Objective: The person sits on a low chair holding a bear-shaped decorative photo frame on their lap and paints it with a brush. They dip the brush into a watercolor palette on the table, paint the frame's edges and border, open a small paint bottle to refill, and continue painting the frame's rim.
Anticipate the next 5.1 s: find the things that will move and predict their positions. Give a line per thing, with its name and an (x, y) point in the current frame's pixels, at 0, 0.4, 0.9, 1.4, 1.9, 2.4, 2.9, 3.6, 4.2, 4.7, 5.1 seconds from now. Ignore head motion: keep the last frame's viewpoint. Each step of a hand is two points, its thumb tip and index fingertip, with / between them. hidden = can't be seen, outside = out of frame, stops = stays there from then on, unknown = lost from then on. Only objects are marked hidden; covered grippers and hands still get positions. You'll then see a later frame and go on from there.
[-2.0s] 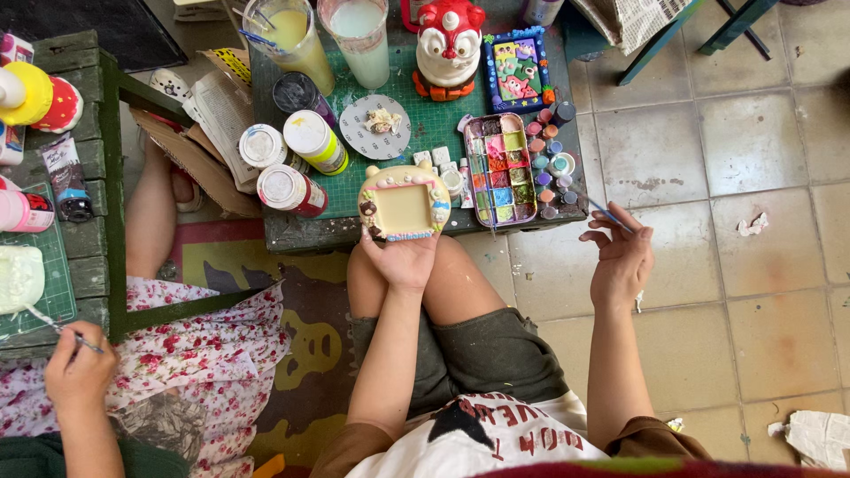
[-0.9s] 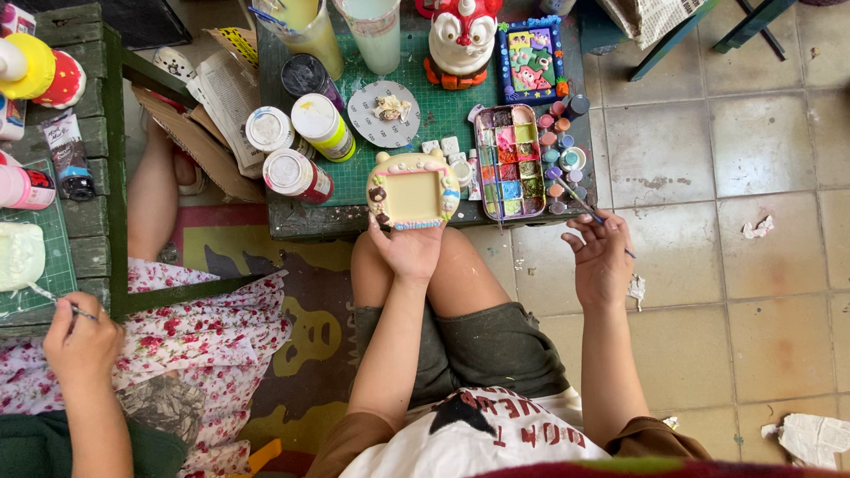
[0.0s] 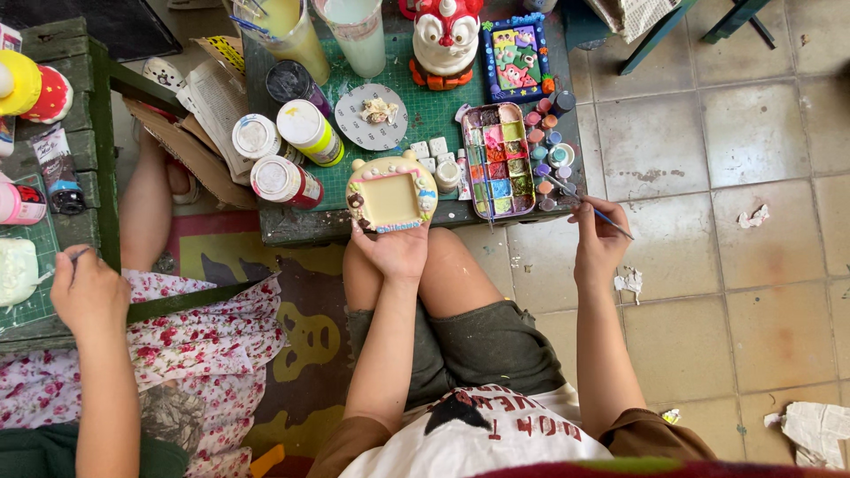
thin blue-handled paintbrush: (588, 207) (548, 174) (534, 166) (563, 170) (528, 156) (528, 151) (551, 148) (530, 135) (534, 133) (544, 134) (533, 147)
left hand: (53, 245)/(70, 259) (46, 243)/(69, 256) (48, 244)/(67, 255) (349, 219)/(366, 218) (352, 220)/(378, 193) (355, 222)/(384, 186) stops
right hand: (586, 206)/(587, 201) (551, 178)/(552, 174) (534, 169)/(535, 166) (572, 171)/(569, 171) (525, 163)/(525, 156) (526, 156)/(525, 151) (551, 152)/(550, 149) (523, 139)/(525, 138) (530, 138)/(534, 134) (544, 136)/(543, 134) (532, 152)/(530, 146)

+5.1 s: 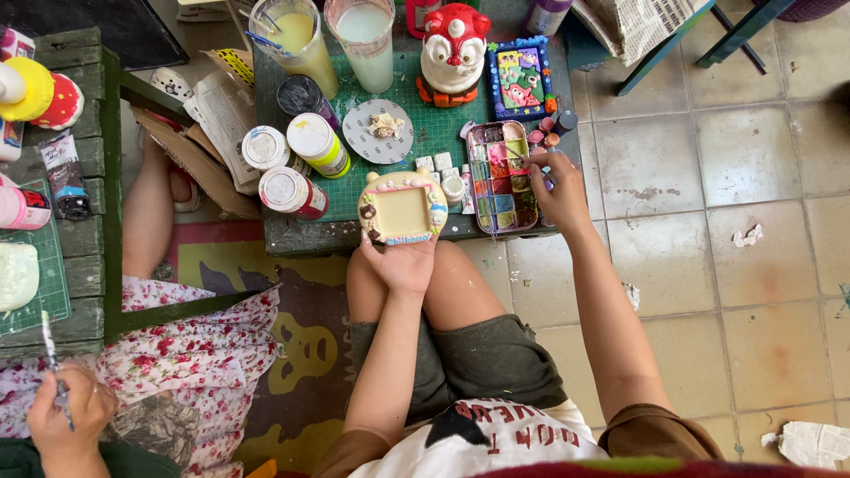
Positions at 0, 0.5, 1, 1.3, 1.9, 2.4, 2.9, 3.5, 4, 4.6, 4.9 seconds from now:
cream bear-shaped photo frame: (402, 208) (404, 208) (404, 209) (406, 219) (417, 276) (416, 304) (418, 322) (419, 327) (420, 328) (420, 349) (421, 356)
thin blue-handled paintbrush: (534, 163) (534, 163) (550, 166) (577, 210) (617, 293) (664, 403) (639, 380) (645, 397) (650, 401) (662, 406) (662, 404)
left hand: (362, 231)/(391, 196) (364, 230)/(393, 196) (363, 229)/(391, 194) (363, 239)/(388, 198) (353, 312)/(379, 249) (349, 348)/(383, 274) (345, 363)/(385, 299) (345, 369)/(385, 307) (346, 372)/(385, 308) (343, 396)/(393, 321) (344, 410)/(400, 323)
right hand: (533, 168)/(531, 162) (533, 169)/(530, 161) (553, 165)/(551, 155) (591, 219)/(587, 210) (649, 313)/(642, 299) (696, 435)/(687, 404) (659, 385)/(653, 370) (650, 397)/(646, 383) (649, 390)/(645, 383) (650, 396)/(648, 389) (643, 389)/(644, 388)

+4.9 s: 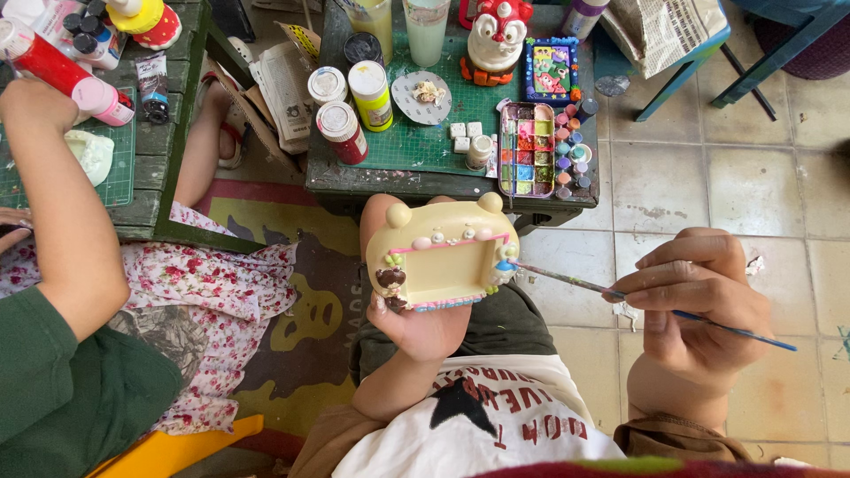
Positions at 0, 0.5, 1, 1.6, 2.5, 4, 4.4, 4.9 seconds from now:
cream bear-shaped photo frame: (442, 258) (442, 258) (441, 255) (441, 255) (440, 249) (401, 208) stops
thin blue-handled paintbrush: (653, 307) (660, 309) (660, 308) (655, 308) (649, 298) (576, 235) (576, 239) (595, 230)
left hand: (367, 294)/(428, 226) (368, 295)/(428, 229) (368, 287)/(421, 229) (365, 282)/(414, 222) (368, 277)/(412, 209) (364, 222)/(385, 191) (364, 220)/(385, 185) (366, 220)/(388, 184)
right hand: (638, 292)/(638, 295) (645, 285)/(641, 294) (647, 284)/(643, 289) (642, 290)/(634, 293) (642, 286)/(636, 286) (577, 238)/(579, 239) (581, 247)/(584, 242) (600, 232)/(600, 234)

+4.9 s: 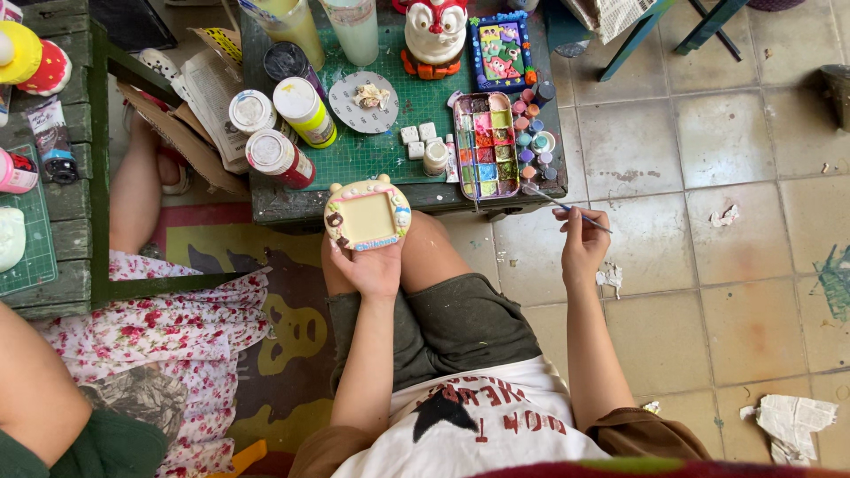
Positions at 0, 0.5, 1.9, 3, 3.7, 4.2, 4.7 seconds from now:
cream bear-shaped photo frame: (368, 216) (369, 216) (368, 214) (370, 211) (361, 192) (366, 239) (374, 256)
thin blue-handled paintbrush: (568, 208) (545, 139) (521, 123) (515, 126) (547, 204) (590, 291) (578, 333)
left hand: (329, 239)/(348, 194) (332, 239)/(350, 198) (331, 235)/(351, 198) (334, 233)/(352, 194) (313, 237)/(329, 177) (304, 301)/(323, 212) (308, 318)/(328, 229)
right hand: (574, 210)/(574, 212) (539, 138)/(539, 140) (517, 126)/(517, 126) (512, 125)/(510, 122) (562, 204)/(555, 206) (609, 294)/(609, 291) (596, 349)/(596, 330)

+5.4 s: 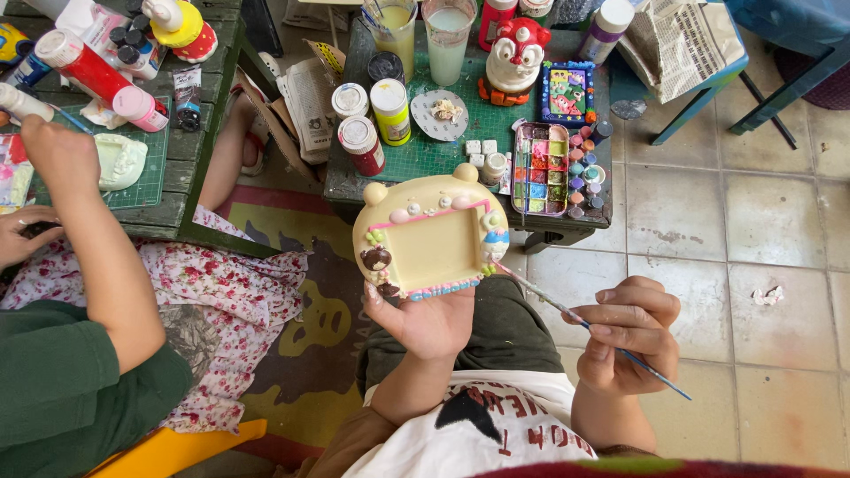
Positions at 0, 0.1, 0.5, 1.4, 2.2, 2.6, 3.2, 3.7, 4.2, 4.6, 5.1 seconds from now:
thin blue-handled paintbrush: (594, 331) (595, 329) (590, 327) (585, 325) (590, 325) (592, 327) (598, 326) (592, 323) (593, 323) (606, 330) (581, 319)
left hand: (363, 285)/(399, 213) (364, 284)/(400, 212) (362, 283)/(399, 211) (371, 286)/(404, 226) (129, 151)/(127, 157) (129, 157)/(136, 161) (146, 161)/(188, 134) (361, 284)/(392, 213) (362, 282)/(393, 208) (364, 273)/(395, 202) (360, 271)/(383, 190)
right hand: (600, 336)/(601, 329) (601, 335)/(604, 327) (595, 331)/(598, 325) (587, 322)/(593, 324) (594, 317)/(598, 321) (594, 319)/(599, 323) (604, 322)/(608, 323) (592, 316)/(596, 320) (598, 319)/(602, 323) (619, 337)/(621, 331) (576, 311)/(584, 314)

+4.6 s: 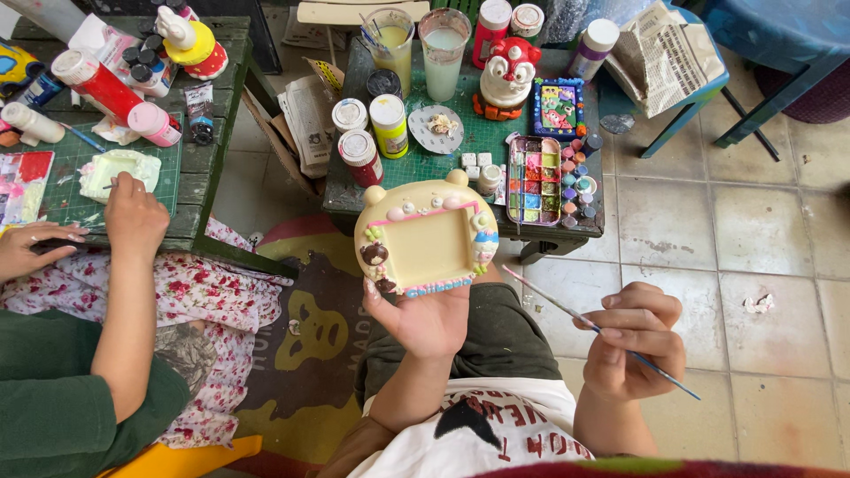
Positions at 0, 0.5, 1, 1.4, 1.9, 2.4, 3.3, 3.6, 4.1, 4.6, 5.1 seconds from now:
cream bear-shaped photo frame: (426, 240) (423, 237) (424, 237) (425, 240) (433, 228) (400, 206) (418, 196) (417, 187) stops
thin blue-handled paintbrush: (600, 332) (576, 322) (580, 322) (581, 321) (621, 290) (613, 258) (595, 212) (585, 147) (474, 64) (474, 41) (476, 46)
left hand: (364, 280)/(394, 212) (361, 276)/(383, 199) (364, 279)/(393, 212) (363, 278)/(394, 210) (374, 250)/(402, 193) (365, 230)/(380, 194) (377, 213)/(386, 210) (434, 197)/(405, 174) (487, 146)/(457, 119) (495, 146)/(470, 125) (482, 146)/(478, 132)
right hand: (613, 339)/(615, 333) (571, 314)/(579, 317) (584, 319)/(592, 322) (583, 315)/(587, 320) (634, 301)/(636, 297) (638, 269)/(625, 264) (625, 227)/(615, 224) (611, 154)/(609, 156) (481, 54)/(487, 47) (478, 27)/(497, 30) (479, 48)/(488, 43)

